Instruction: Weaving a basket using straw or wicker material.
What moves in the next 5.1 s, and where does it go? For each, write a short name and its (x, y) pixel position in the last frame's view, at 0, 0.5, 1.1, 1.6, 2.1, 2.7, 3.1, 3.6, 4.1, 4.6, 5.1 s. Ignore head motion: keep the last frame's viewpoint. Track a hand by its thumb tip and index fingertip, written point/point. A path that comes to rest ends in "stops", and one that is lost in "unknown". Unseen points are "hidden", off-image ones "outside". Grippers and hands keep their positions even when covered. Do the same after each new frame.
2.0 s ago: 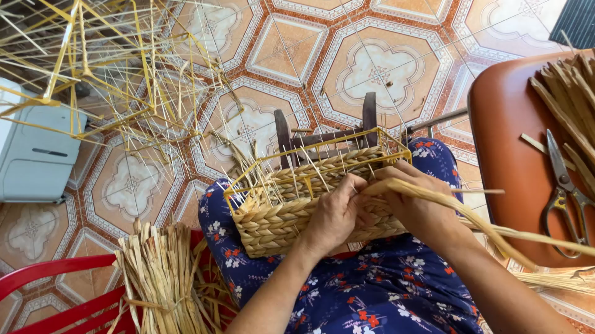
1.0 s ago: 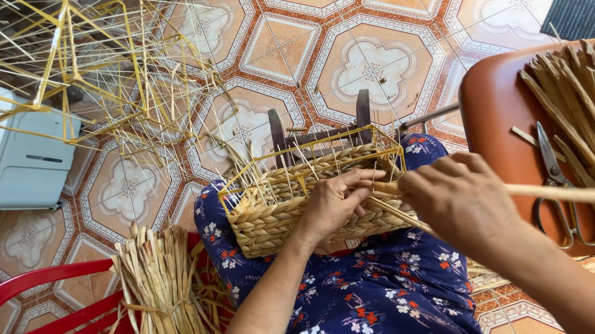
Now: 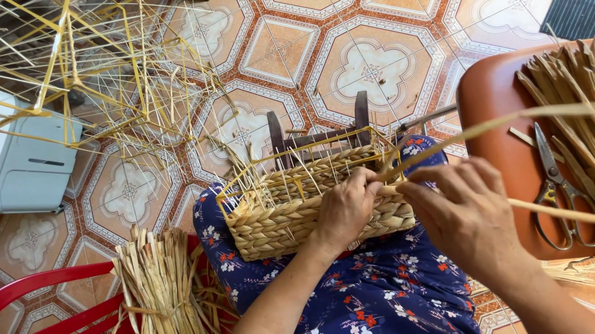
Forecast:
straw weaving strands: (418, 181) (426, 172) (425, 195) (442, 186) (398, 179) (414, 181) (417, 179) (440, 187) (451, 169) (457, 150) (373, 247)
left hand: (378, 181)/(372, 180) (383, 175)/(383, 176) (368, 176)/(361, 166) (398, 185)/(393, 170) (393, 177)/(386, 178) (392, 176)/(399, 172) (336, 171)/(342, 160) (386, 194)/(396, 175) (390, 179)/(396, 170) (396, 155)/(388, 155) (278, 240)/(278, 228)
right hand: (406, 200)/(404, 182) (387, 200)/(384, 189) (421, 192)/(420, 180) (425, 189)/(429, 179) (417, 165)/(411, 155) (430, 164)/(417, 155) (448, 153)/(434, 159) (498, 153)/(479, 151) (430, 172)/(424, 161) (437, 159)/(432, 147) (437, 219)/(431, 198)

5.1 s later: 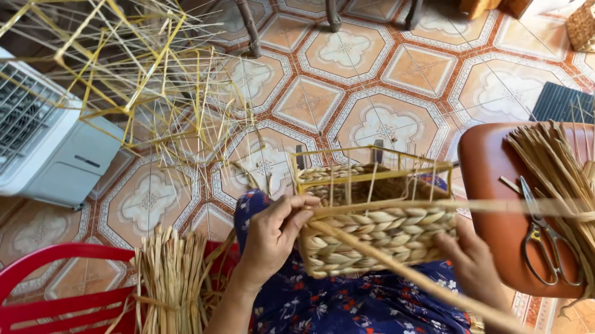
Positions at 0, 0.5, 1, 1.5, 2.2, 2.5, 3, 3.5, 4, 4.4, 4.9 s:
straw weaving strands: (390, 227) (354, 256) (354, 267) (350, 261) (341, 258) (327, 247) (325, 238) (356, 245) (357, 235) (388, 235) (357, 218)
left hand: (312, 212)/(314, 202) (293, 239)/(286, 225) (292, 249)/(298, 239) (293, 238)/(294, 230) (300, 231)/(308, 225) (304, 233)/(308, 226) (304, 227)/(308, 222) (321, 235)/(320, 227) (318, 230)/(312, 214) (342, 236)/(335, 231) (327, 231)/(326, 224)
right hand: (440, 236)/(436, 220) (413, 247)/(427, 215) (318, 243)/(309, 211) (308, 226)/(307, 218) (337, 245)/(335, 234) (342, 266)/(329, 248) (319, 230)/(313, 218) (360, 238)/(373, 226) (340, 263)/(350, 238) (346, 241)/(344, 223) (361, 226)/(359, 224)

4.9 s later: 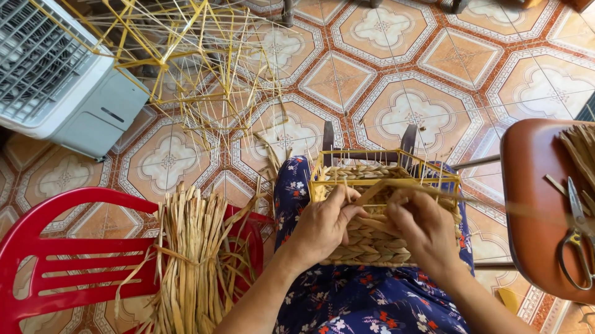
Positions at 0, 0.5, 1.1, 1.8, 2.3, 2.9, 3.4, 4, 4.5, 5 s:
straw weaving strands: (390, 199) (400, 230) (412, 232) (388, 244) (395, 259) (408, 249) (418, 261) (416, 266) (408, 260) (420, 244)
left hand: (359, 209)/(358, 202) (376, 216)/(383, 202) (374, 208)/(368, 203) (374, 233)/(360, 235) (366, 227)/(358, 230) (357, 220)/(352, 215) (387, 229)/(387, 213) (394, 229)/(400, 219) (361, 219)/(364, 218) (378, 234)/(382, 224)
right hand: (394, 208)/(391, 206) (397, 233)/(408, 219) (422, 259)/(416, 240) (371, 218)/(368, 205) (366, 196)/(350, 197) (396, 206)/(389, 208) (398, 205)/(392, 211) (388, 198)/(387, 210) (471, 117)/(459, 114) (408, 247)/(397, 224)

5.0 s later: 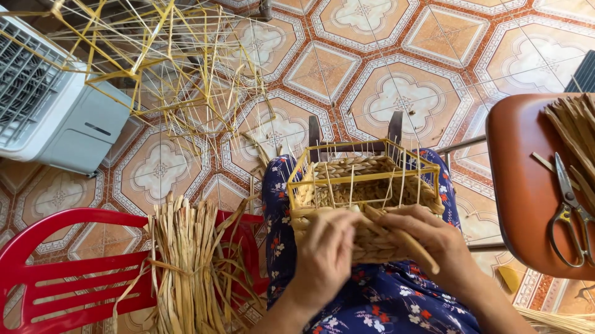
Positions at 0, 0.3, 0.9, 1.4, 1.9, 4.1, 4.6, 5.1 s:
straw weaving strands: (404, 239) (406, 244) (411, 237) (398, 185) (418, 225) (425, 222) stops
long flat straw strip: hidden hidden hidden hidden hidden hidden (181, 226) (137, 233)
left hand: (362, 233)/(365, 223) (345, 222)/(352, 207) (367, 221)/(372, 214) (367, 204)/(363, 200) (380, 208)/(384, 202) (215, 242)/(212, 237) (181, 233)/(189, 227) (133, 227)/(141, 227)
right hand: (394, 242)/(381, 220) (397, 242)/(388, 229) (451, 271)/(427, 258) (385, 216)/(378, 200) (423, 226)/(428, 206) unknown

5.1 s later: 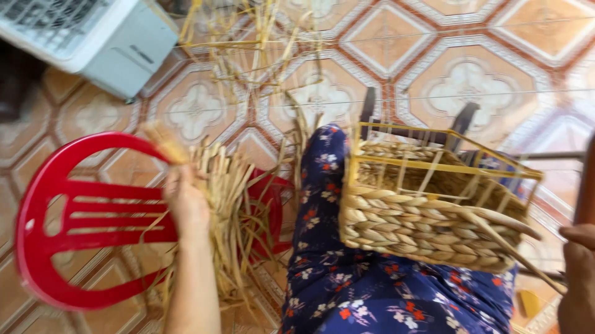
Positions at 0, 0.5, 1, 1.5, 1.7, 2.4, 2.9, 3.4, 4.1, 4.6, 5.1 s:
straw weaving strands: (497, 234) (497, 234) (497, 234) (512, 244) (514, 245) (494, 224) (504, 237) (487, 216) (506, 227) (573, 240) (517, 243)
long flat straw strip: (186, 172) (245, 184) (516, 261) outside outside outside outside (530, 232) (531, 261) (514, 244) (565, 199)
left hand: (183, 165)/(190, 166) (247, 185)/(257, 190) (409, 257)/(416, 242) (476, 229)/(481, 209) (491, 223)/(492, 211) (479, 229)/(480, 224) (493, 221)/(495, 212) (490, 213)/(487, 208) (487, 203)/(495, 198) (519, 209)/(507, 196) (532, 232)/(515, 224)
right hand: (579, 252)/(566, 248) (519, 264)/(521, 235) (563, 292)/(553, 278) outside (554, 260)/(559, 246) (481, 220)/(492, 210) (518, 254)/(527, 241) (509, 222)/(512, 213) (547, 236)/(557, 230) (535, 258)/(541, 240) (570, 227)/(580, 210)

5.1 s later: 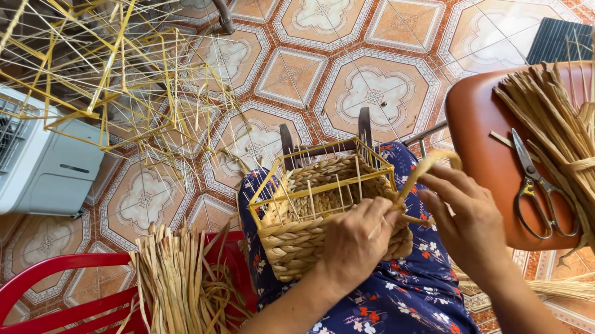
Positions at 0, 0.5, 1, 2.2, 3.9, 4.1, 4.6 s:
straw weaving strands: (409, 218) (410, 216) (414, 216) (424, 195) (465, 225) (450, 224) (462, 182)
long flat straw strip: (418, 172) (389, 153) (408, 166) (409, 163) (510, 221) (488, 258) (475, 248)
left hand: (398, 211)/(387, 208) (391, 197)/(385, 200) (337, 200)/(343, 183) (229, 230)/(228, 216) (411, 198)/(401, 181) (401, 192)/(398, 187) (385, 192)/(391, 186)
right hand: (419, 196)/(420, 180) (401, 185)/(397, 175) (411, 187)/(400, 181) (440, 169)/(432, 172) outside/(562, 161) (457, 211)/(440, 186) (406, 185)/(405, 181)

